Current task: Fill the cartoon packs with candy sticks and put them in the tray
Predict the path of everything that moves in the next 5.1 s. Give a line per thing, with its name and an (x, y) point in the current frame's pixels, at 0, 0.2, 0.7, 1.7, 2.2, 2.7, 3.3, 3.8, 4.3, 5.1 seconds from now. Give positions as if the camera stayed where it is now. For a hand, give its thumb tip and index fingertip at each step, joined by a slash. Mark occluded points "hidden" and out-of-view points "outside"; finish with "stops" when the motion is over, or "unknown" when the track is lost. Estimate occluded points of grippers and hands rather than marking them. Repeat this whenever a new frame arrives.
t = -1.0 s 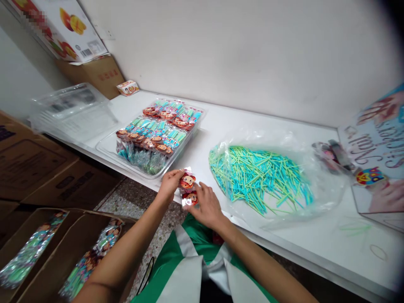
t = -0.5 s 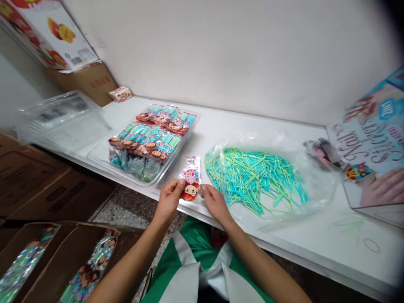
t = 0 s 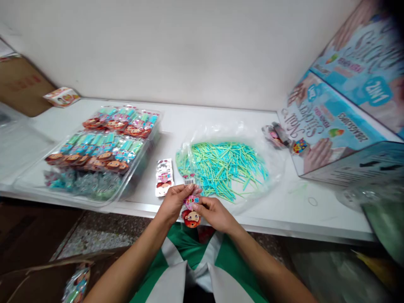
cartoon candy pack: (191, 207) (199, 203) (204, 203) (213, 163) (213, 176) (212, 185) (210, 180) (215, 190) (211, 204) (213, 206)
bunch of green and blue candy sticks: hidden hidden hidden (225, 172) (229, 163) (222, 169) (220, 174) (223, 183) (220, 178) (220, 177)
left hand: (194, 185)/(197, 187) (205, 186)/(204, 187) (209, 182)/(209, 186) (218, 149)/(219, 150) (221, 165)/(220, 167) (224, 174)/(224, 175) (219, 179)/(217, 182) (223, 188)/(219, 188) (226, 182)/(226, 190) (223, 180)/(224, 190)
right hand: (194, 207)/(195, 215) (223, 191)/(221, 197) (231, 181)/(234, 181) (226, 176)/(226, 178) (234, 169)/(234, 171) (226, 172)/(228, 174) (226, 179)/(223, 181) (234, 187)/(218, 170) (220, 164)/(216, 161) (227, 176)/(224, 171)

